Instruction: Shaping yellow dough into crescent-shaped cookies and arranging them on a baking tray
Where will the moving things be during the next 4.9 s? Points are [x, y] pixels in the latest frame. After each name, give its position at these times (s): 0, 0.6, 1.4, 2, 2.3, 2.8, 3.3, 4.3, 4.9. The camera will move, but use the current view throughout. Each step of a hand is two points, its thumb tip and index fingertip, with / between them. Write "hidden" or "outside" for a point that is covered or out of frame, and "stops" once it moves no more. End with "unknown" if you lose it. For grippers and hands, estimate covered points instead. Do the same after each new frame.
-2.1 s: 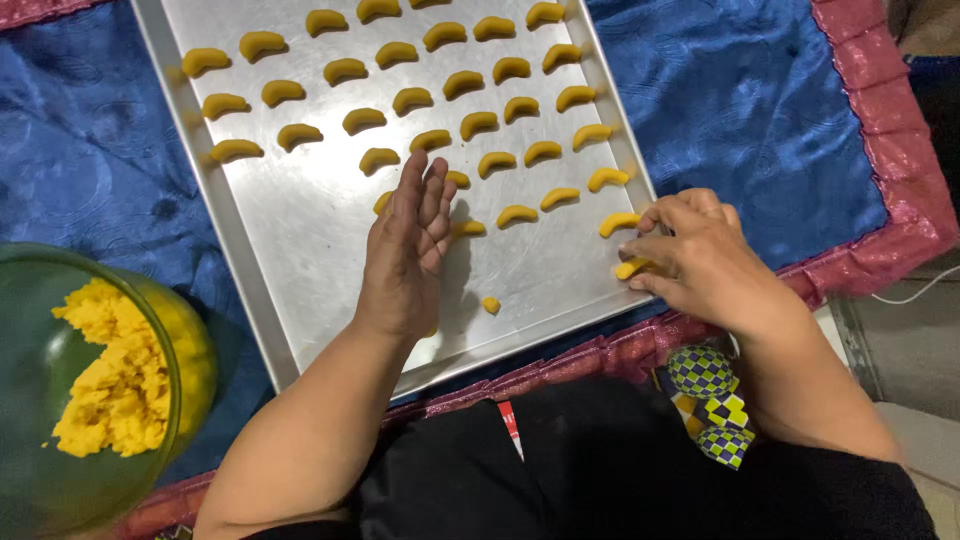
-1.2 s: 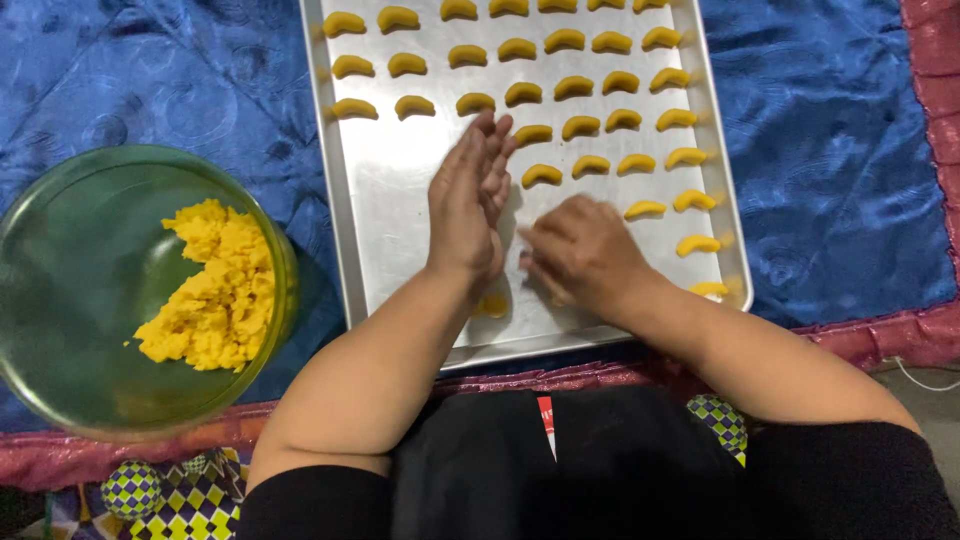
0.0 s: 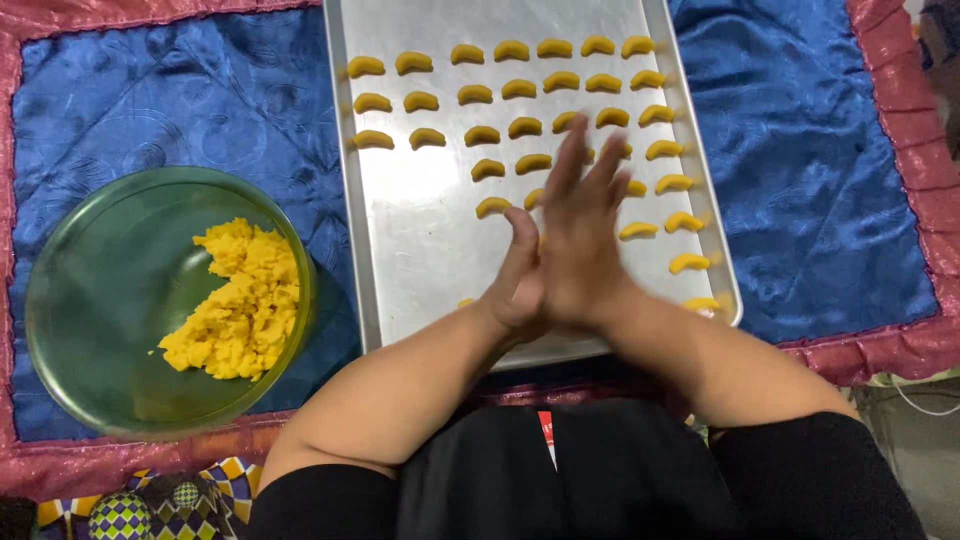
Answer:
left hand: [502, 181]/[579, 132] [514, 197]/[580, 202] [478, 185]/[580, 163] [494, 207]/[556, 181] [506, 203]/[596, 182] [490, 199]/[570, 185] [494, 176]/[580, 174] [489, 200]/[591, 169] [493, 200]/[591, 183]
right hand: [511, 216]/[570, 139] [534, 245]/[567, 152] [521, 245]/[584, 148] [488, 376]/[527, 213] [539, 268]/[612, 121] [477, 306]/[539, 175] [498, 338]/[530, 184] [568, 260]/[610, 125] [479, 378]/[519, 204]

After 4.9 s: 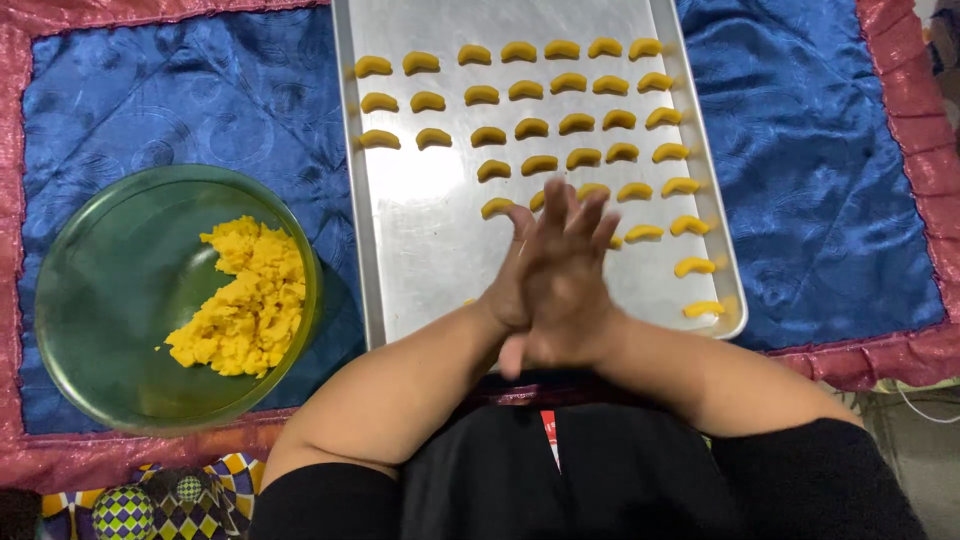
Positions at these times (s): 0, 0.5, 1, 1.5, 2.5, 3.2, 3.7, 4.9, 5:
left hand: [500, 203]/[598, 186] [491, 206]/[576, 185] [472, 207]/[567, 181] [483, 184]/[586, 162] [512, 222]/[610, 201] [480, 188]/[602, 172] [492, 181]/[589, 161] [480, 201]/[587, 174] [508, 212]/[599, 187]
right hand: [483, 379]/[526, 207] [493, 388]/[514, 246] [502, 370]/[518, 220] [527, 316]/[579, 178] [569, 281]/[618, 140] [526, 346]/[564, 204] [537, 254]/[584, 176] [558, 290]/[612, 146] [532, 249]/[605, 142]

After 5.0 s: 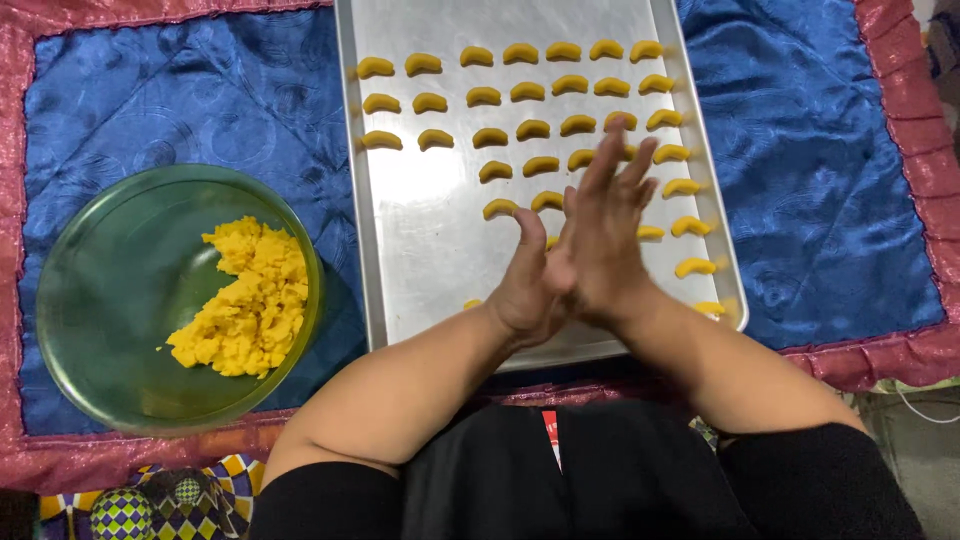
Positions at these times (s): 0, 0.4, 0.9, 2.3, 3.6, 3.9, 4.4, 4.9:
yellow dough piece: hidden hidden hidden hidden hidden [568, 260] [557, 271] [545, 284]
left hand: [511, 210]/[603, 186] [507, 203]/[595, 186] [523, 225]/[607, 210] [500, 200]/[575, 166] [486, 211]/[565, 173] [489, 212]/[576, 186] [494, 202]/[582, 167] [497, 198]/[592, 165]
right hand: [535, 247]/[608, 141] [567, 270]/[619, 134] [546, 234]/[607, 149] [525, 318]/[580, 173] [499, 296]/[589, 163] [533, 187]/[623, 134] [503, 359]/[562, 197] [532, 343]/[569, 192]

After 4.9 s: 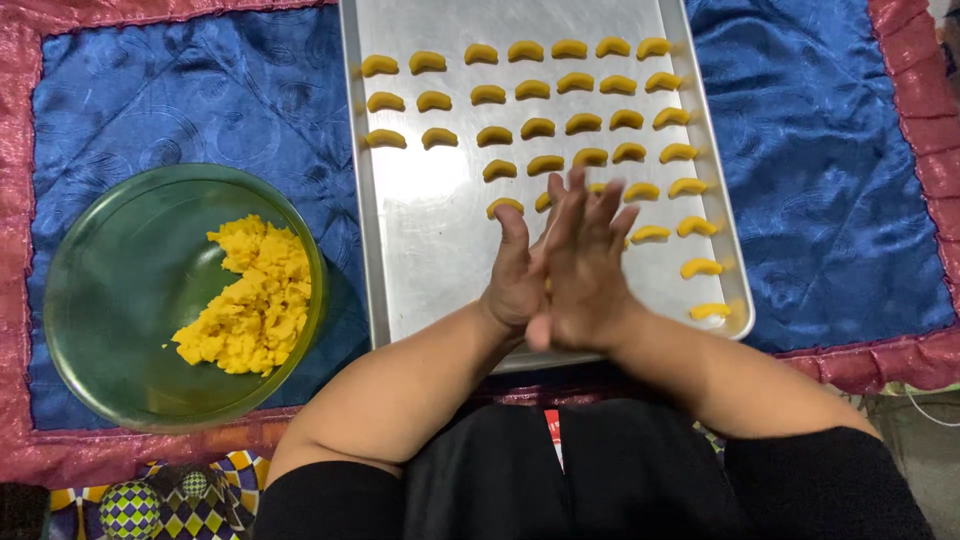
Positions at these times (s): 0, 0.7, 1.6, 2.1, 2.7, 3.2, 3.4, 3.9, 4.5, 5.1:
yellow dough piece: [547, 283] [549, 266] [589, 290] [671, 249] [661, 267] stops
left hand: [500, 198]/[596, 164] [491, 208]/[597, 191] [601, 238]/[579, 173] [542, 215]/[523, 159] [524, 197]/[521, 168] [523, 193]/[524, 167] [523, 193]/[525, 166] [528, 194]/[527, 166] [532, 192]/[529, 165] [526, 187]/[524, 161]
right hand: [535, 343]/[572, 191] [522, 300]/[573, 154] [581, 289]/[576, 293] [660, 258]/[667, 240] [658, 277]/[663, 258] [668, 272]/[667, 256] [662, 275]/[664, 266] [700, 266]/[702, 252] [700, 277]/[700, 254] [659, 242]/[662, 224]

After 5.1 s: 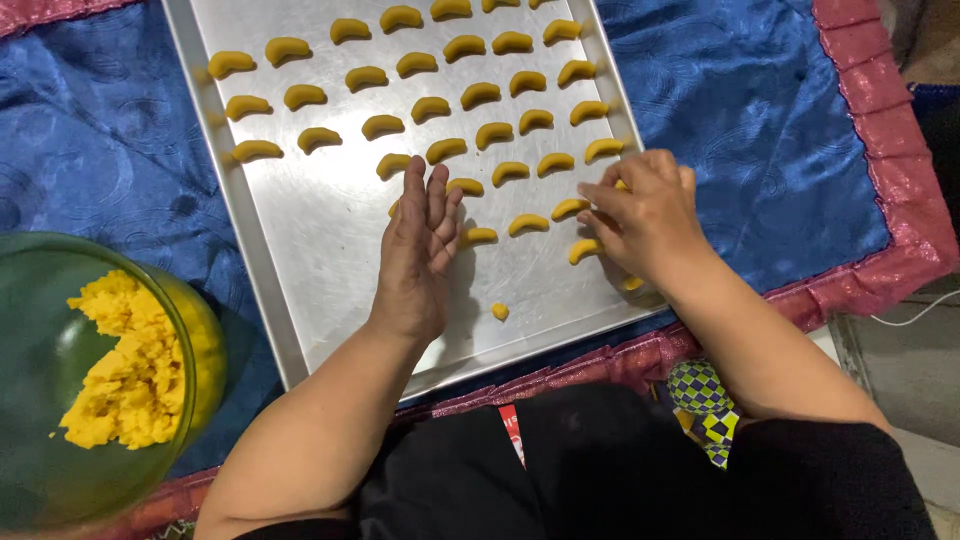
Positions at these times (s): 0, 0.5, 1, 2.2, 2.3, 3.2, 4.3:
yellow dough ball: hidden hidden hidden [443, 279] [444, 249] [470, 277] hidden
yellow dough crescent: [569, 207] [568, 215] hidden [549, 235] stops
left hand: [404, 201]/[412, 161] [403, 196]/[409, 158] [399, 192]/[405, 155] [369, 157]/[406, 130] [386, 166]/[448, 143] [346, 217]/[477, 146] [345, 215]/[457, 168]
right hand: [583, 217]/[582, 198] [572, 217]/[573, 208] [535, 233]/[535, 212] [438, 295]/[432, 259] [440, 264]/[438, 230] [446, 238]/[446, 158] [424, 417]/[402, 258]

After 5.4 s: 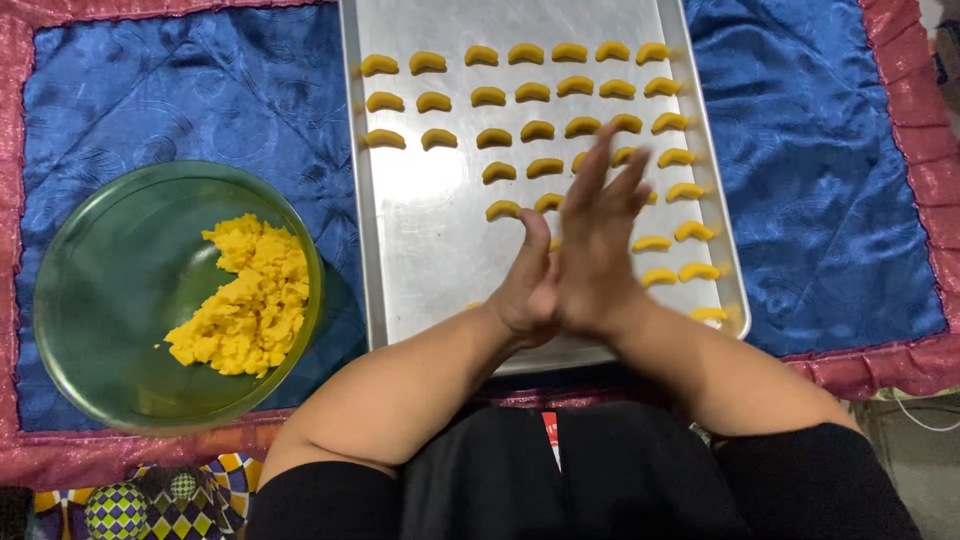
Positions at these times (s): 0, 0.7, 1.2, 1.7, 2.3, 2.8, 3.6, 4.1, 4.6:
yellow dough ball: hidden hidden hidden hidden [553, 294] [557, 293] [563, 293] [575, 275] hidden
left hand: [527, 236]/[618, 216] [499, 190]/[581, 173] [509, 198]/[588, 186] [504, 198]/[601, 200] [472, 178]/[580, 160] [559, 223]/[605, 181] [488, 265]/[602, 174] [496, 208]/[593, 181] [537, 226]/[612, 197]
right hand: [526, 298]/[588, 154] [549, 233]/[613, 153] [562, 197]/[624, 125] [543, 229]/[570, 143] [510, 314]/[534, 227] [560, 300]/[612, 156] [508, 299]/[565, 183] [544, 236]/[594, 162] [569, 276]/[613, 145]

